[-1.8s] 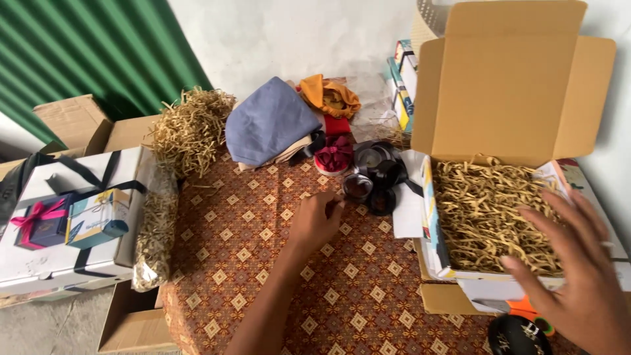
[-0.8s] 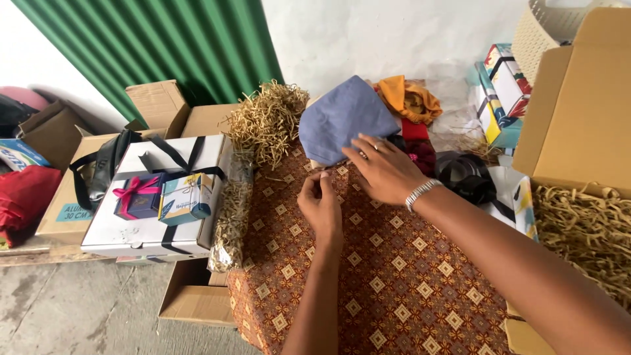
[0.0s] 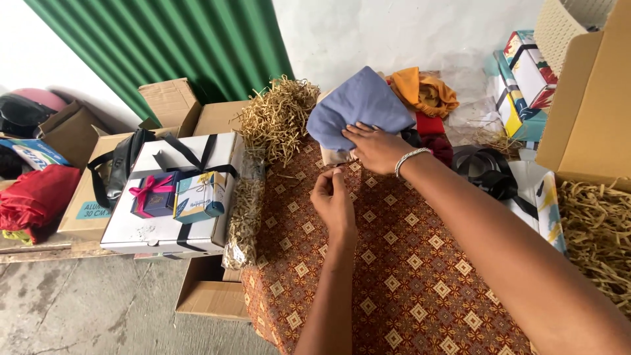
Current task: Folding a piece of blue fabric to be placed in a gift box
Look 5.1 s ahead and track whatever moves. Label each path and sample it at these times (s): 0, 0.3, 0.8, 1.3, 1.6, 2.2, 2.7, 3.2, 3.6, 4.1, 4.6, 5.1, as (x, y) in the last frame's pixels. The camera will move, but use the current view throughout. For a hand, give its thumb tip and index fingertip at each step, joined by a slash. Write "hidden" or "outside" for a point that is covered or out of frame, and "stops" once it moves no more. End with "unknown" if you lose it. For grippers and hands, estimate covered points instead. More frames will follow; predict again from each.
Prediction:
blue fabric: (359, 106) (355, 102) (379, 120) (383, 265) (384, 267) (409, 279) (428, 260) (456, 314) (450, 312) (452, 301) (460, 343) (466, 349)
left hand: (338, 171)/(343, 168) (346, 174)/(352, 172) (361, 172)/(312, 154) (369, 177)/(373, 183) (379, 191)/(376, 191) (426, 242)/(413, 244) (468, 309)/(447, 307) outside (396, 345)/(366, 296) outside/(409, 328) (385, 354)/(374, 304) (390, 320)/(390, 269)
right hand: (353, 151)/(343, 133) (364, 123)/(360, 131) (405, 65)/(418, 94) (450, 207)/(453, 166) (404, 286)/(403, 248) (419, 319)/(434, 306) (482, 304)/(484, 299) (482, 348)/(468, 328) outside/(519, 344) outside/(474, 333) outside outside

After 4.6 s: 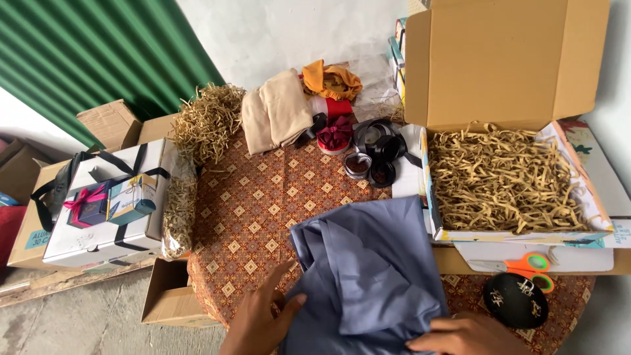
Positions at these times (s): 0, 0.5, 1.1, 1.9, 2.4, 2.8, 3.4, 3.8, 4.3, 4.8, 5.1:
left hand: (303, 298)/(295, 261) (302, 267)/(298, 226) (275, 232)/(282, 198) (311, 273)/(312, 249) (298, 246)/(323, 208) (305, 238)/(331, 220) (301, 224)/(307, 194) (302, 228)/(313, 206) (312, 238)/(306, 234) (320, 237)/(320, 212) (321, 238)/(320, 212)
right hand: outside/(408, 346) (415, 318)/(416, 288) (395, 336)/(380, 310) (407, 317)/(409, 303) (409, 314)/(416, 311) (406, 313)/(403, 299) (411, 307)/(395, 275) (370, 305)/(341, 267) (387, 274)/(375, 247) (384, 275)/(386, 269) (407, 244)/(419, 270)

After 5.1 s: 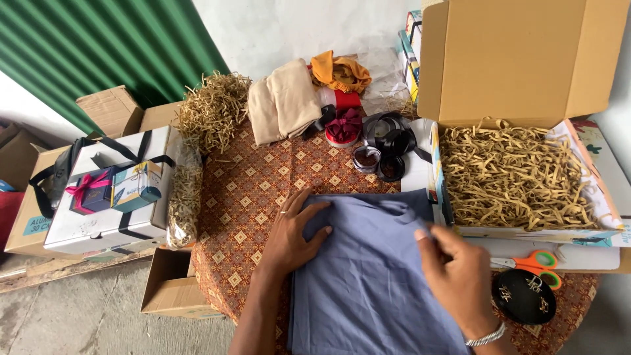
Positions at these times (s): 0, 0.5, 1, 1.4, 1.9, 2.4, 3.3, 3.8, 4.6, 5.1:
left hand: (329, 229)/(329, 204) (300, 224)/(307, 192) (311, 210)/(299, 197) (301, 209)/(290, 201) (307, 221)/(310, 205) (299, 206)/(295, 193) (318, 213)/(303, 187) (315, 216)/(304, 189) (402, 343)/(410, 284) unknown
right hand: (418, 236)/(430, 262) (418, 261)/(422, 230) (402, 352)/(399, 295) outside/(413, 314) outside/(424, 315) outside/(413, 328) (436, 331)/(434, 309) (416, 281)/(401, 250) (425, 341)/(404, 321) unknown

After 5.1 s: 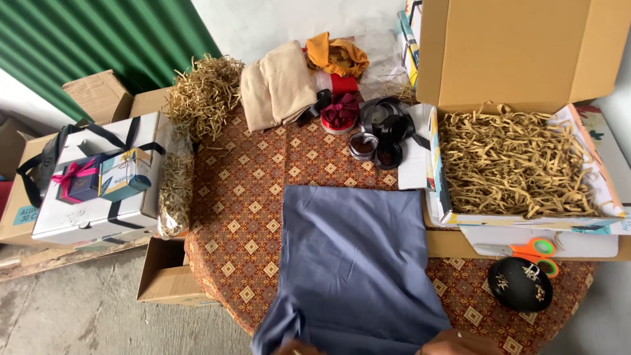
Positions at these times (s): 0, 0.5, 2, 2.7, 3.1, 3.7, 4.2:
blue fabric: (352, 265) (352, 272) (355, 284) (353, 285) (373, 298) (398, 250) (400, 297)

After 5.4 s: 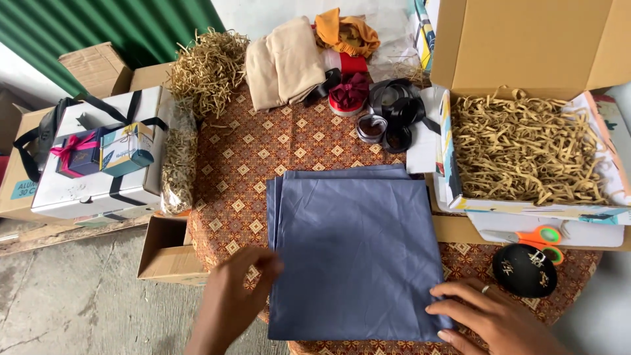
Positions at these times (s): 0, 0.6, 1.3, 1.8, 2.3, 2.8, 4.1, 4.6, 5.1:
left hand: (278, 265)/(278, 262) (294, 186)/(285, 188) (306, 199)/(296, 190) (300, 201)/(287, 194) (287, 194)/(293, 165) (291, 193)/(255, 143) (345, 262)/(327, 213) (318, 236)/(292, 197) (400, 328)/(389, 266)
right hand: (441, 335)/(428, 315) (433, 337)/(413, 302) (416, 270)/(414, 237) (414, 246)/(402, 224) (417, 240)/(407, 205) (401, 242)/(399, 208) (378, 294)/(372, 244) (389, 307)/(391, 247) (403, 292)/(397, 245)

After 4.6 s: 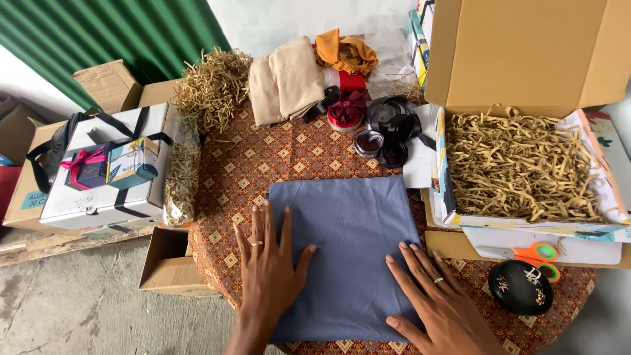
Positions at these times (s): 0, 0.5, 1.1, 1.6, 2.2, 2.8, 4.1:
left hand: (315, 247)/(290, 209) (395, 339)/(384, 276) (339, 348)/(321, 278) (298, 353)/(304, 302) (282, 337)/(293, 305) (324, 351)/(301, 304) (384, 334)/(370, 315)
right hand: (385, 318)/(386, 258) (399, 303)/(392, 256) (403, 306)/(395, 258) (407, 306)/(395, 261) (443, 332)/(401, 307) (434, 316)/(414, 306) (436, 314)/(425, 309)

